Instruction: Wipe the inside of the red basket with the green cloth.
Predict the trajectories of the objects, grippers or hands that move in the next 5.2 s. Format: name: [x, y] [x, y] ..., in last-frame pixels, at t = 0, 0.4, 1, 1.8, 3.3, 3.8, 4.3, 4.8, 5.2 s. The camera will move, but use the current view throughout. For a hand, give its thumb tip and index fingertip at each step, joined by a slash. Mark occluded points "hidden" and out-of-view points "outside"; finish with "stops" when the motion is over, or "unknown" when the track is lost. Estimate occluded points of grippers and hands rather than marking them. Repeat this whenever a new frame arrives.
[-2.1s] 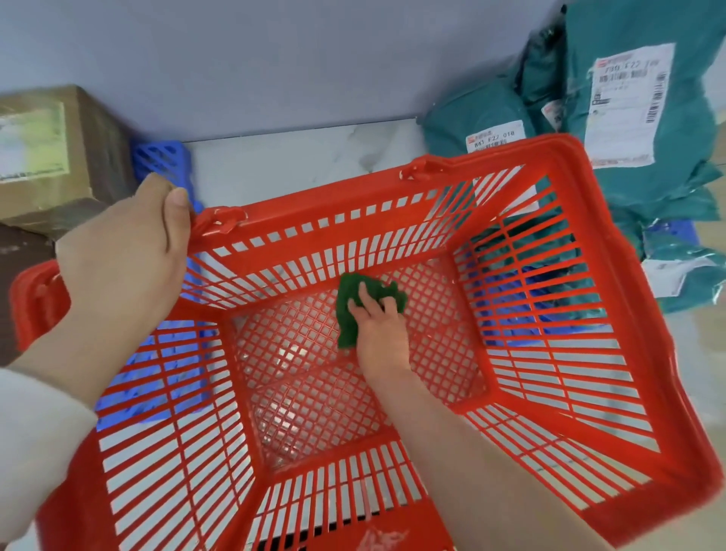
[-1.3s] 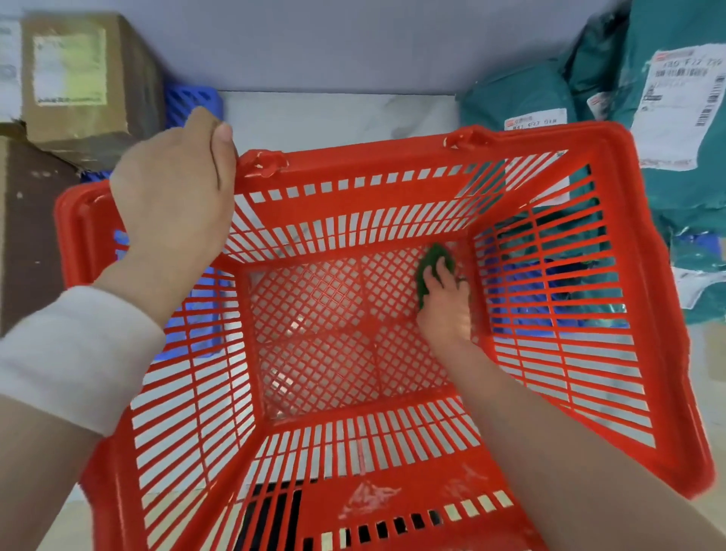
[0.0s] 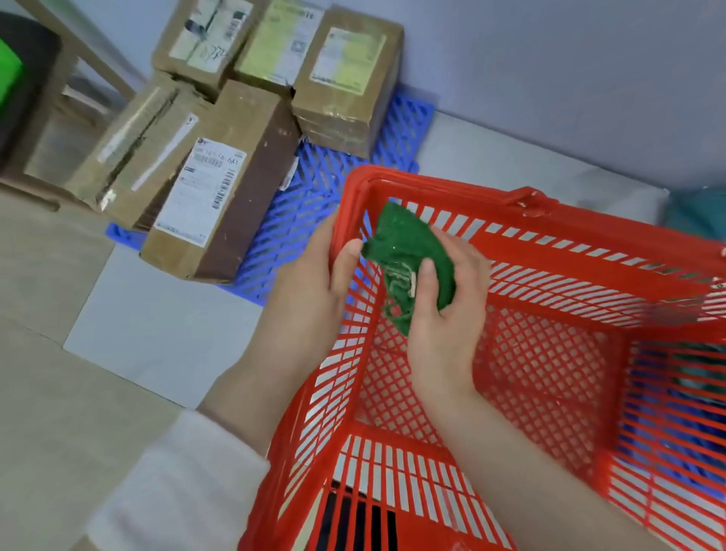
red plastic basket: [488, 381] [483, 376] [514, 382] [519, 391] [548, 497] [540, 521] [541, 531] [560, 509] [563, 509]
green cloth: [406, 261] [384, 281] [446, 193] [558, 195] outside outside outside outside outside
left hand: [354, 237]/[358, 211] [346, 229]/[366, 216] [410, 179]/[404, 173] [412, 178]/[401, 162] outside/[403, 517] [397, 538]/[394, 498] [396, 537]/[396, 481] [392, 519]/[390, 477] [412, 543]/[390, 487]
right hand: [429, 254]/[434, 222] [390, 288]/[391, 261] [465, 220]/[471, 170] [576, 185]/[593, 187] outside outside outside outside outside

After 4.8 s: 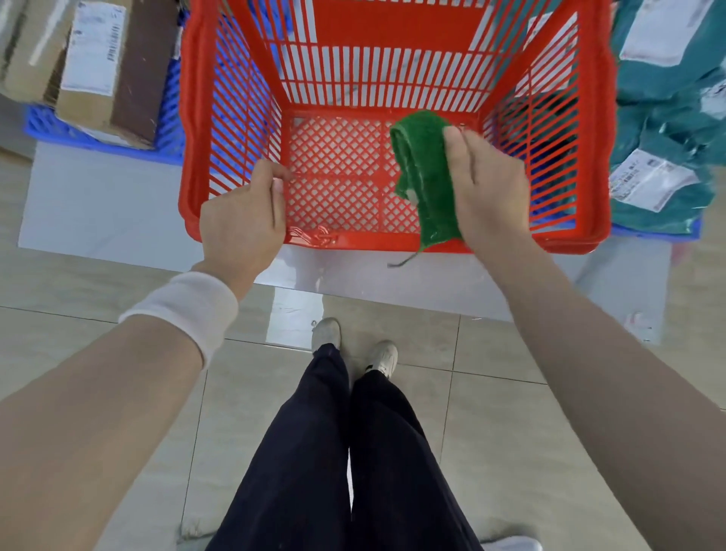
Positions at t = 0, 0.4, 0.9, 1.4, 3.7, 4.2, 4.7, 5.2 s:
red plastic basket: [383, 153] [385, 153] [385, 151] [377, 149] hidden hidden [380, 148] [383, 114]
green cloth: [427, 176] [435, 223] [431, 234] [365, 241] [401, 250] [402, 242] [370, 232] [444, 245]
left hand: [275, 175]/[278, 173] [287, 178]/[284, 188] [282, 177]/[276, 187] [275, 176]/[276, 183] unknown
right hand: [453, 123]/[445, 153] [419, 200]/[445, 223] [419, 224]/[433, 222] [351, 219]/[357, 221] [383, 238]/[377, 234] [394, 238]/[383, 233] [368, 223]/[354, 230] [444, 247]/[423, 247]

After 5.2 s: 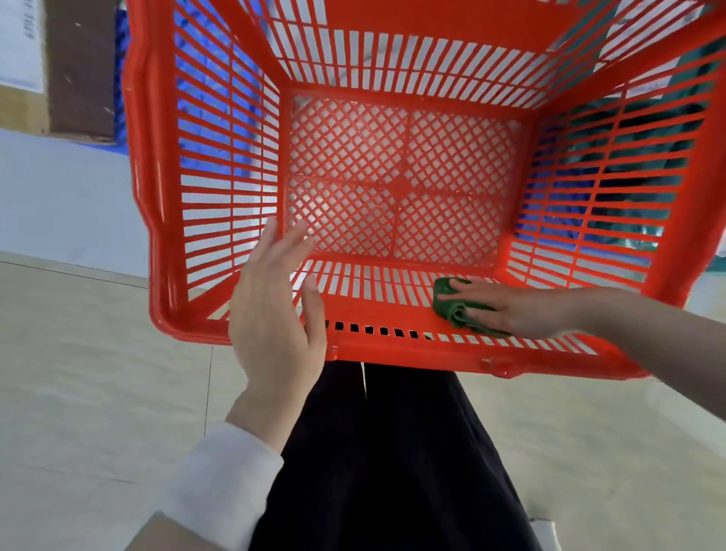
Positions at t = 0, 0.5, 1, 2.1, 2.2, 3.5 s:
green cloth: [459, 304] [466, 308] [428, 268] [480, 281] [482, 285] [422, 260]
left hand: [307, 264]/[300, 230] [299, 251]/[295, 228] [316, 259]/[299, 233] [309, 253]/[297, 231] stops
right hand: [458, 314]/[435, 297] [459, 301]/[437, 304] [431, 265]/[418, 262] [479, 266]/[468, 264] [477, 270]/[472, 277] [431, 268]/[423, 271]

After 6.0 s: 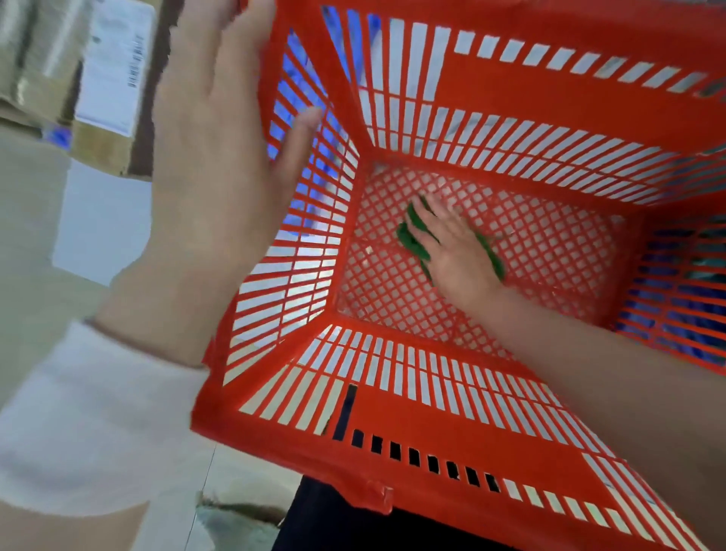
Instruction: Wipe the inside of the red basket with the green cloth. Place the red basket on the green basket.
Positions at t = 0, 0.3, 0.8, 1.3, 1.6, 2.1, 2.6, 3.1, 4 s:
red plastic basket: hidden hidden [473, 269] [484, 280] [484, 280] [479, 279] [473, 276] [468, 293] [221, 432]
green cloth: hidden hidden [393, 304] [587, 338] outside outside outside outside outside

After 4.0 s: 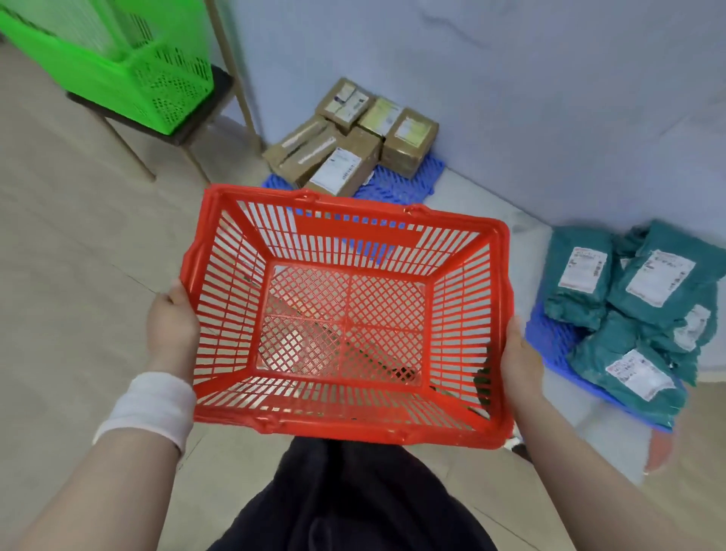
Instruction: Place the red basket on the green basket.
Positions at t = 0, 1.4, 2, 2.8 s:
red plastic basket: [345, 324] outside outside [124, 58]
green cloth: [484, 381] outside outside [126, 22]
left hand: [171, 281]/[183, 300] outside outside outside
right hand: [520, 315]/[497, 331] outside outside outside/[154, 21]

